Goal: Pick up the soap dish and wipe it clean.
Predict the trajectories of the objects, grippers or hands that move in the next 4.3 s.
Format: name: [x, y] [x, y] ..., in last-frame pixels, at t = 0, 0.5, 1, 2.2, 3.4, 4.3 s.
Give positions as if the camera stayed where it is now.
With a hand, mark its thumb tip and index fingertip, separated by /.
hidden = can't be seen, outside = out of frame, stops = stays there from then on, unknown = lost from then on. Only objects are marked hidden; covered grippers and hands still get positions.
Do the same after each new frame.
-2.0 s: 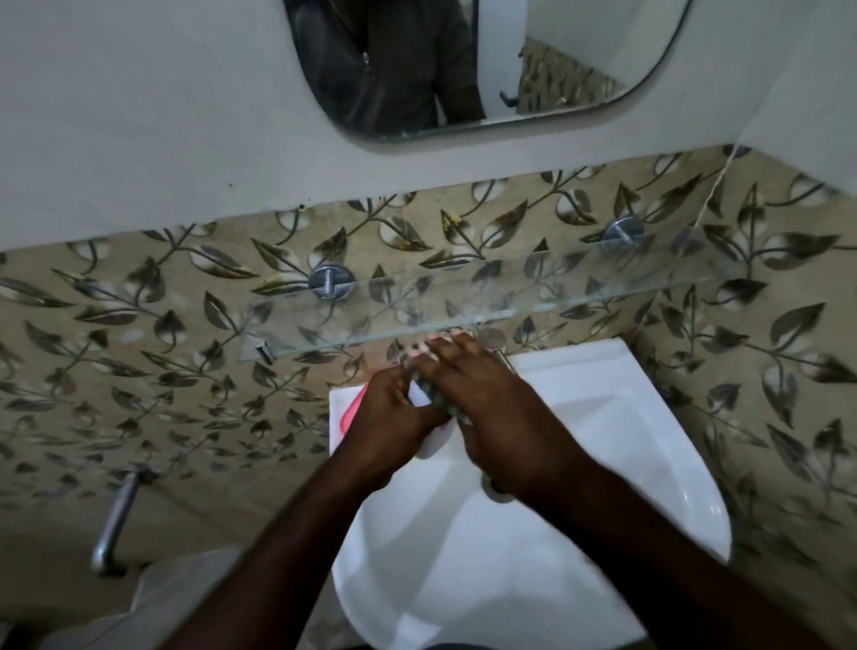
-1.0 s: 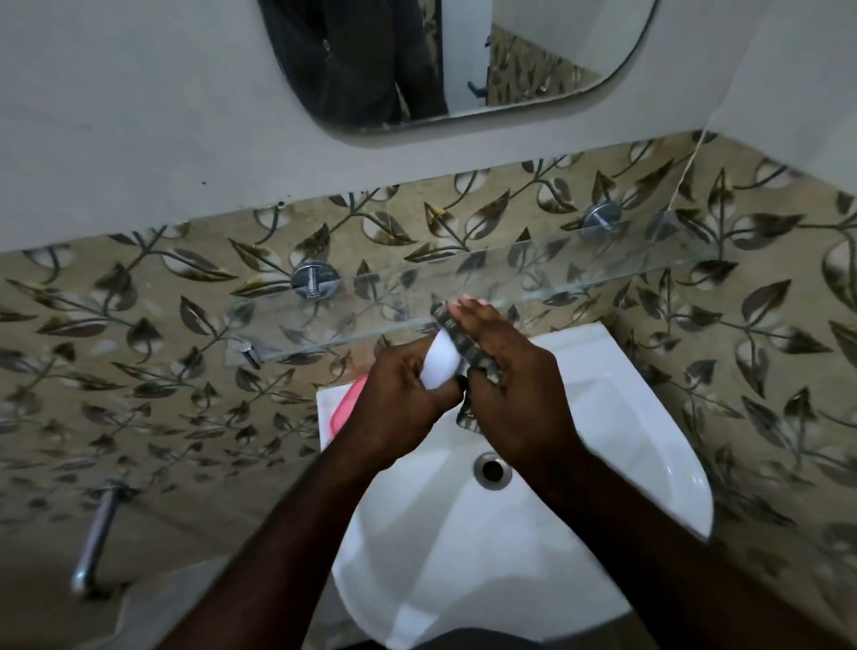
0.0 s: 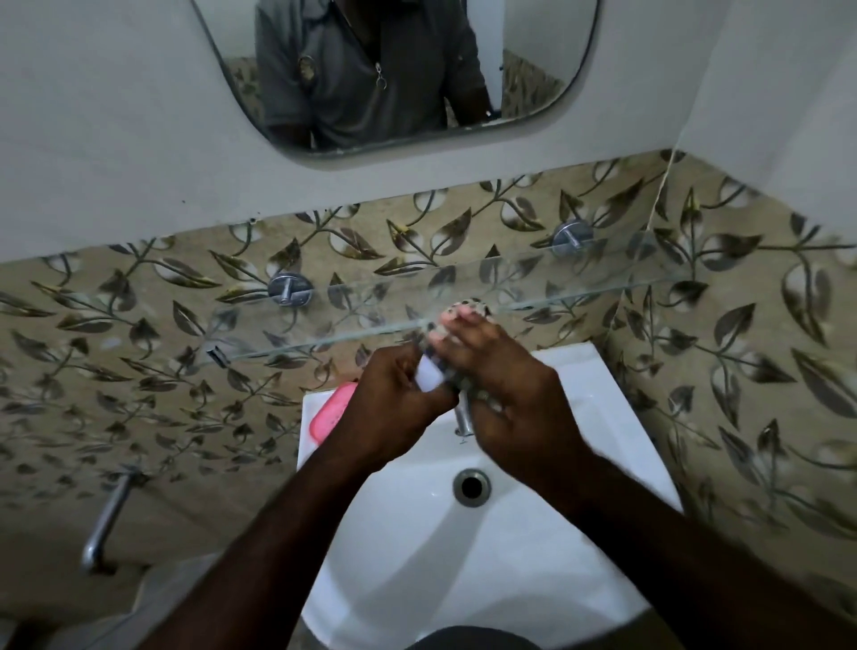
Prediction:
white soap dish: [433, 369] [434, 359] [413, 373] [380, 316] [346, 298] [356, 278]
checkered cloth: [462, 378] [475, 350] [480, 396] [328, 343] [333, 314] [295, 254]
left hand: [460, 383]/[455, 379] [463, 379]/[456, 376] [396, 341]/[416, 321] [293, 284]/[367, 264] [261, 265]/[320, 238] [294, 233]/[327, 218]
right hand: [478, 382]/[432, 329] [485, 363]/[451, 304] [450, 371]/[443, 337] [341, 364]/[314, 301] [335, 329]/[322, 264] [314, 279]/[280, 200]

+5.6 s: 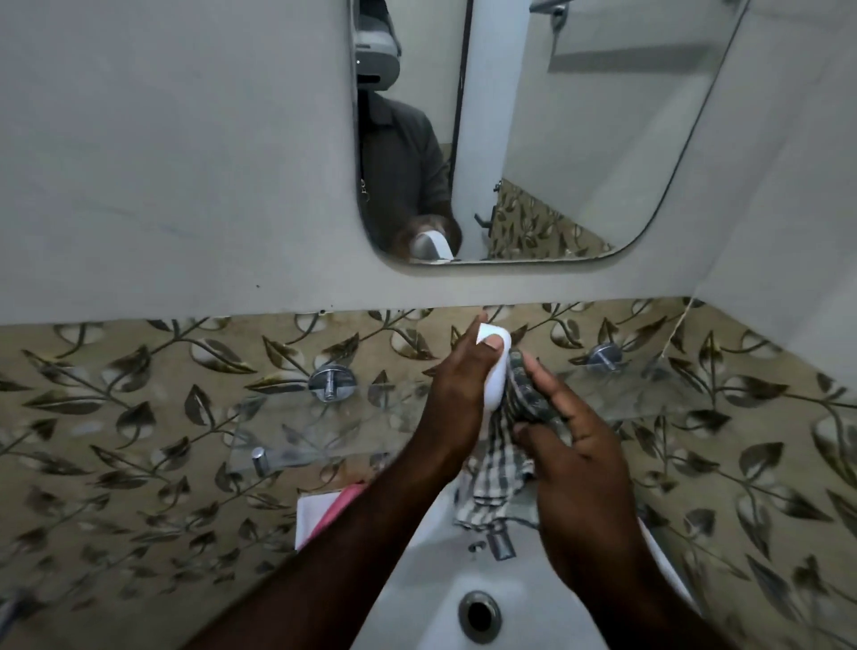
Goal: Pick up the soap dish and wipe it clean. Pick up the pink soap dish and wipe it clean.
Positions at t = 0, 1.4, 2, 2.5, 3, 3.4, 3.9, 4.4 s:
white soap dish: [493, 366] [581, 382] [568, 383] stops
pink slotted soap dish: [337, 511] [337, 511] [352, 511] [362, 522] [434, 526] [433, 521] [429, 506] [449, 476]
checkered cloth: [505, 440] [590, 503] [459, 572] [436, 579] [489, 579] [503, 550] [567, 477] [485, 491]
left hand: [508, 342]/[495, 308] [613, 386]/[581, 351] [390, 520]/[380, 505] [371, 561]/[329, 508] [433, 527]/[410, 512] [402, 482]/[443, 483] [393, 463]/[462, 463] [410, 429]/[477, 433]
right hand: [518, 422]/[512, 355] [584, 480]/[567, 462] [455, 541]/[446, 523] [426, 540]/[425, 538] [472, 517]/[459, 499] [470, 490]/[461, 465] [539, 442]/[538, 420] [465, 451]/[465, 438]

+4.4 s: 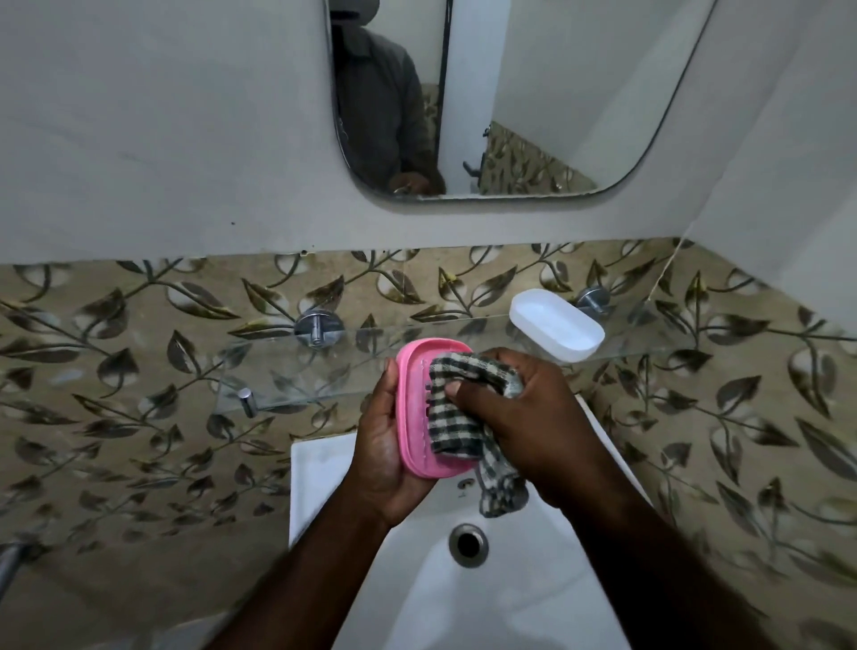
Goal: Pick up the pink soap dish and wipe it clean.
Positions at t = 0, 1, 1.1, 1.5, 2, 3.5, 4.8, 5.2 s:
pink slotted soap dish: [437, 407] [414, 358] [410, 352] [405, 356] [417, 354] [410, 367] [391, 345] [396, 344]
checkered cloth: [473, 421] [429, 387] [428, 407] [430, 432] [448, 400] [430, 376] [470, 354] [396, 389]
left hand: [398, 367]/[465, 369] [399, 338]/[450, 343] [392, 329]/[448, 343] [406, 328]/[434, 331] [386, 328]/[446, 340] [380, 332]/[435, 335] [341, 307]/[402, 299] [352, 320]/[418, 322]
right hand: [453, 384]/[453, 372] [404, 348]/[408, 362] [399, 369]/[403, 386] [400, 403]/[405, 416] [420, 349]/[415, 361] [425, 388]/[401, 348] [457, 311]/[460, 297] [380, 391]/[373, 388]

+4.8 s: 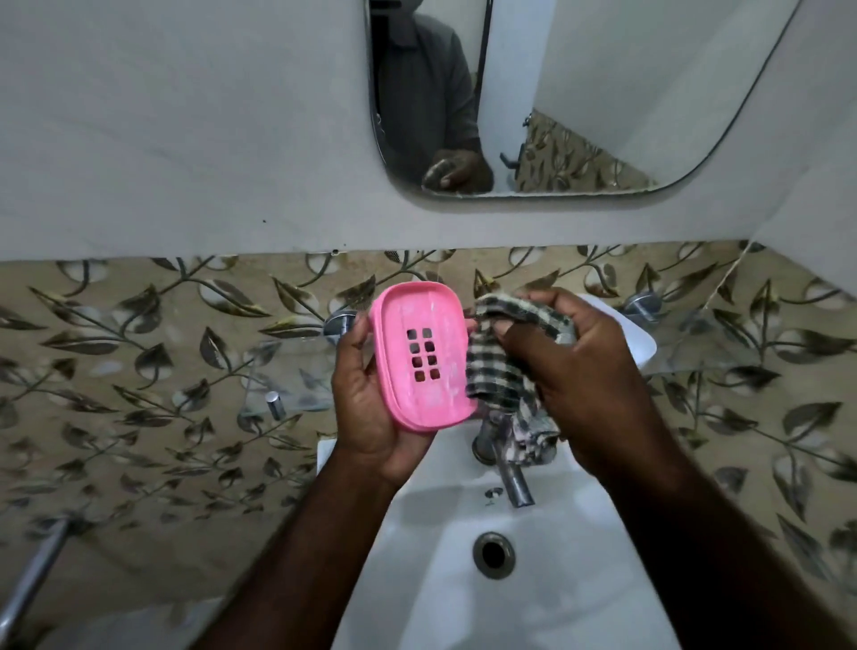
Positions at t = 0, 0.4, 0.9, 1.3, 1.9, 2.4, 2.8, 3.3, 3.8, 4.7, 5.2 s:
pink slotted soap dish: [423, 355] [429, 354] [429, 353] [434, 358] [436, 367] [430, 364] [426, 361] [434, 365] [435, 343] [421, 364] [415, 353]
checkered cloth: [510, 371] [428, 407] [433, 421] [444, 439] [459, 434] [437, 439] [432, 441] [453, 433] [470, 400] [463, 403] [447, 405]
left hand: [372, 313]/[436, 304] [382, 327]/[452, 329] [387, 327]/[457, 331] [397, 324]/[446, 331] [404, 333]/[442, 328] [388, 334]/[450, 340] [390, 329]/[432, 329] [403, 320]/[431, 319] [432, 330]/[454, 314] [389, 337]/[420, 301] [382, 326]/[412, 292]
right hand: [497, 323]/[501, 308] [411, 410]/[403, 403] [422, 429]/[398, 395] [421, 449]/[400, 418] [445, 440]/[436, 420] [430, 442]/[407, 424] [425, 440]/[400, 421] [461, 431]/[424, 414] [443, 400]/[438, 378] [460, 401]/[432, 370] [433, 406]/[411, 371]

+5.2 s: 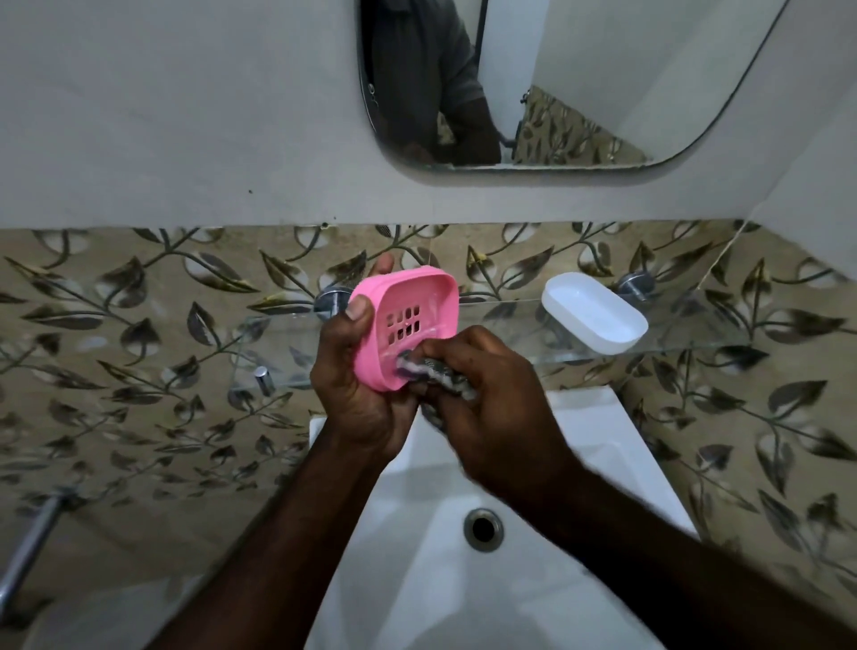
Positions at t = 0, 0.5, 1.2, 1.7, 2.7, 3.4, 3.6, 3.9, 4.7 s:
pink slotted soap dish: [404, 326] [409, 331] [415, 326] [407, 316] [401, 308] [410, 342] [417, 343] [406, 339] [427, 352]
checkered cloth: [437, 379] [417, 399] [462, 366] [458, 364] [429, 379] [438, 402] [443, 410] [480, 366] [426, 373]
left hand: [370, 296]/[402, 265] [368, 297]/[401, 271] [381, 298]/[414, 270] [368, 279]/[414, 270] [391, 294]/[451, 293] [364, 294]/[444, 309] [376, 291]/[448, 308] [355, 289]/[436, 295] [394, 288]/[453, 297]
right hand: [422, 381]/[400, 345] [417, 409]/[379, 365] [467, 359]/[446, 337] [465, 366]/[445, 340] [400, 362]/[391, 336] [451, 415]/[421, 390] [443, 414]/[414, 396] [459, 340]/[454, 307] [426, 385]/[400, 342]

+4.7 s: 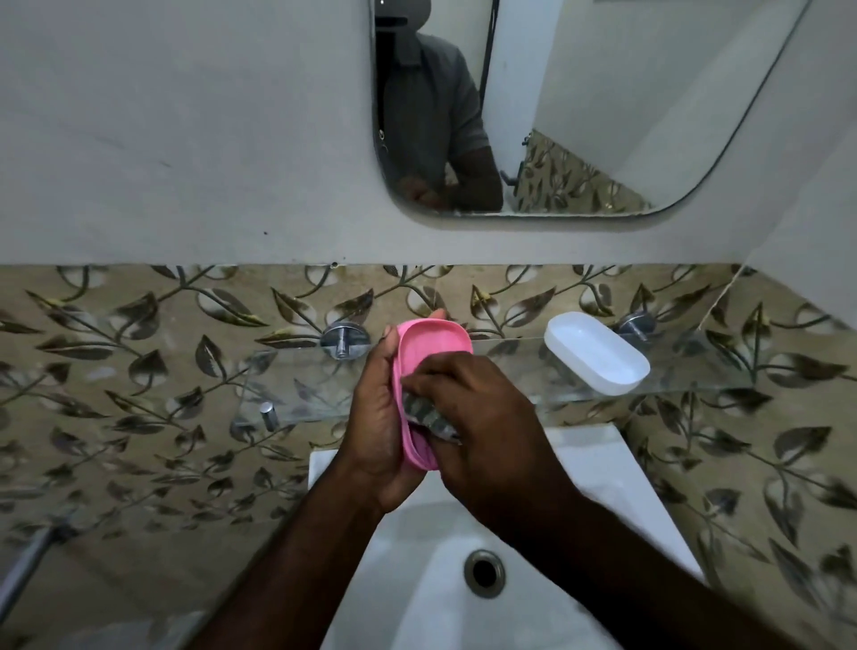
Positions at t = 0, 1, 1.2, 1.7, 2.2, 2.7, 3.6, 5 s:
checkered cloth: [430, 414] [454, 382] [439, 383] [427, 400] [452, 365] [438, 431] [462, 385] [467, 409]
left hand: [399, 328]/[457, 336] [385, 331]/[456, 342] [381, 331]/[462, 345] [376, 318]/[455, 339] [390, 326]/[462, 339] [375, 318]/[453, 340] [394, 323]/[462, 342] [392, 341]/[464, 349]
right hand: [429, 426]/[404, 382] [448, 377]/[440, 358] [436, 381]/[428, 356] [424, 406]/[404, 372] [457, 376]/[455, 358] [436, 435]/[407, 413] [457, 386]/[462, 368] [454, 353]/[455, 358]

